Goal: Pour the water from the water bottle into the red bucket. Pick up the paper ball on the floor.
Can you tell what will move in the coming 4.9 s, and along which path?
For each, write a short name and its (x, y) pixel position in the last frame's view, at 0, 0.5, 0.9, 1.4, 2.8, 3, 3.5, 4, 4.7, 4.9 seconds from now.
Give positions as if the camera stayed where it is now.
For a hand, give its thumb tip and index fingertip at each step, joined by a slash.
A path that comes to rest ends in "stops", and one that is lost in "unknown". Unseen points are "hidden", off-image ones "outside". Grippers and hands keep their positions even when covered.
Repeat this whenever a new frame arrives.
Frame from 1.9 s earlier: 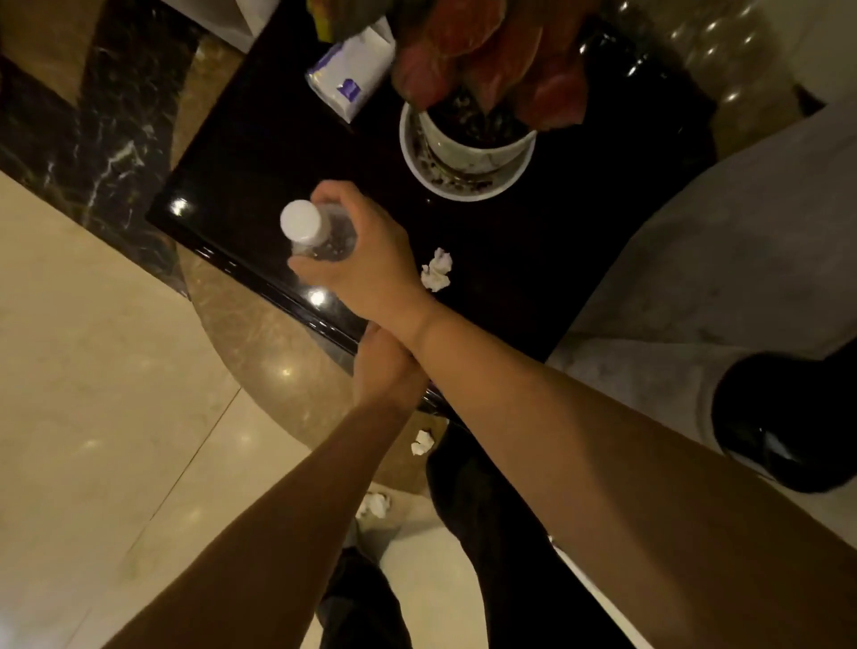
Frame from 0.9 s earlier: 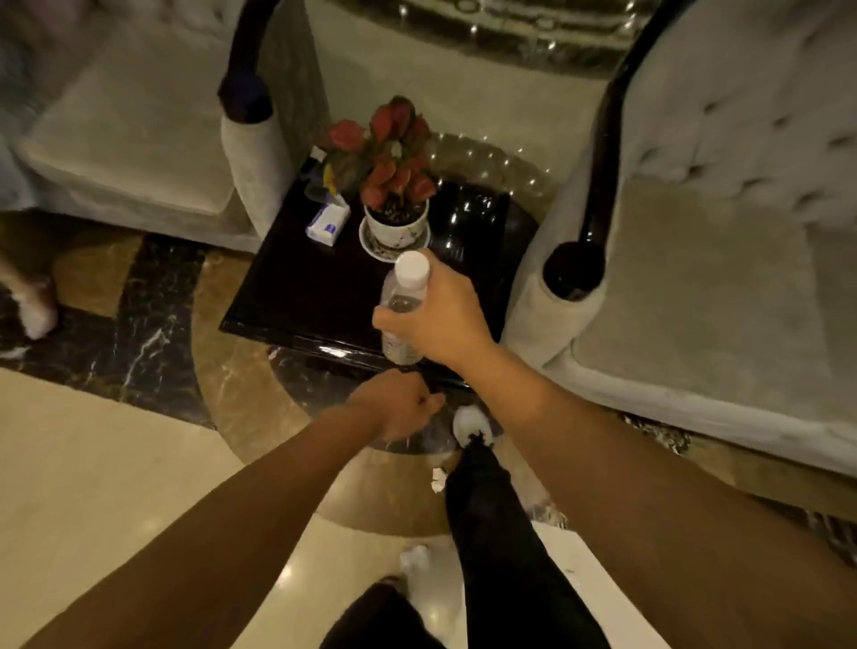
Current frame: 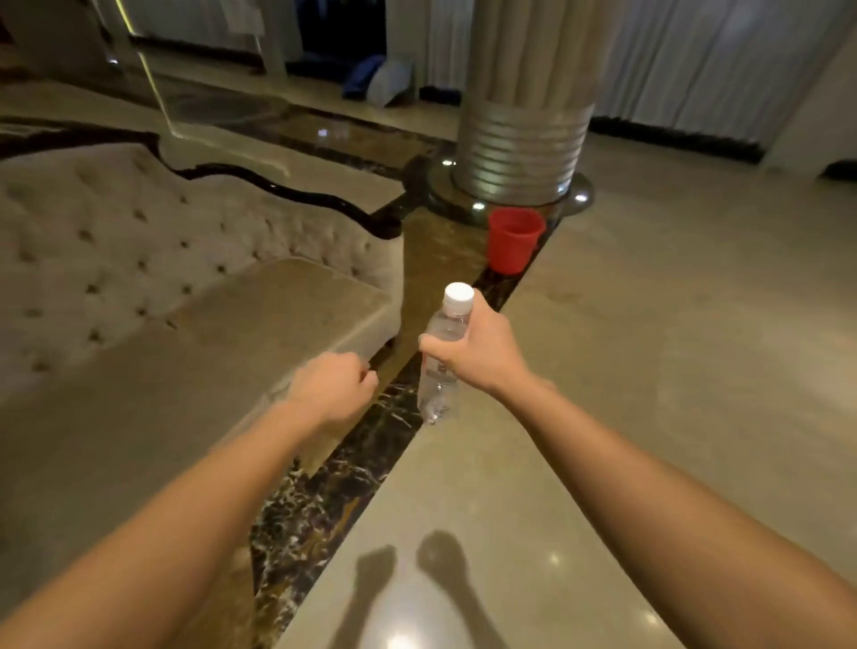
clear plastic water bottle with white cap: (443, 355) (572, 247) (582, 177) (568, 131) (525, 190) (523, 215) (514, 248) (516, 238) hidden hidden
crumpled white paper ball: hidden hidden (538, 189) (532, 148) (510, 204) (510, 227) (504, 260) hidden hidden hidden
left hand: (374, 370)/(356, 394) (491, 263)/(504, 254) (531, 192)/(533, 195) (533, 150)/(536, 151) (514, 202)/(509, 205) (512, 224)/(509, 227) (504, 257)/(501, 260) (508, 240)/(505, 242) (497, 172)/(487, 169) (508, 159)/(495, 152)
right hand: (418, 339)/(443, 306) (559, 232)/(578, 224) (575, 166)/(592, 164) (562, 122)/(572, 123) (523, 194)/(524, 192) (521, 218)/(521, 216) (517, 251)/(514, 251) (513, 234)/(512, 236) (503, 162)/(495, 158) (507, 145)/(495, 140)

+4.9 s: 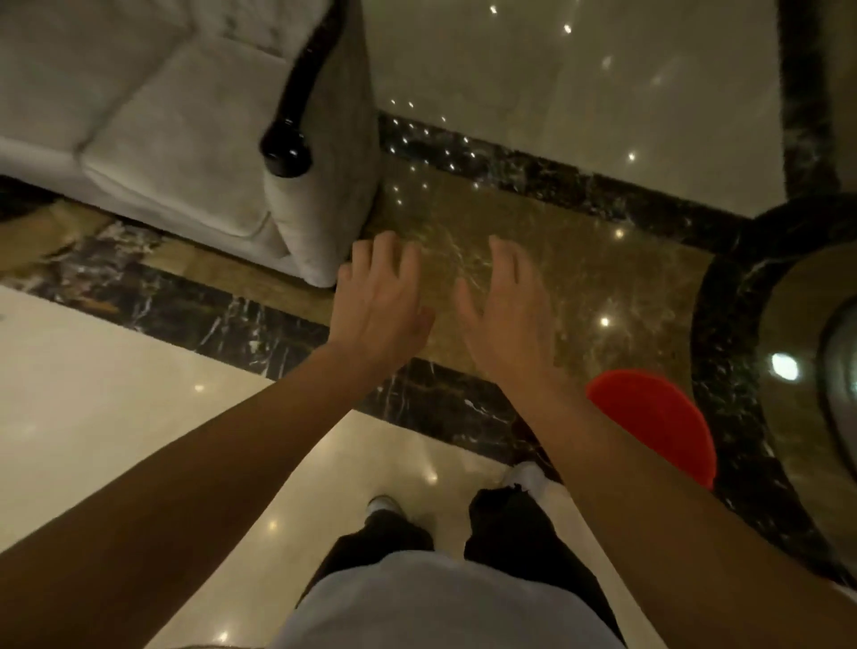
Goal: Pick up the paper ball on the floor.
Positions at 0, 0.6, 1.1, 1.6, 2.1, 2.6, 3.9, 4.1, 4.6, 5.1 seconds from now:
left hand: (431, 306)/(414, 250) (42, 302)/outside outside outside outside outside outside outside outside outside
right hand: (459, 281)/(495, 238) (13, 228)/(20, 174) outside outside outside outside outside outside outside outside

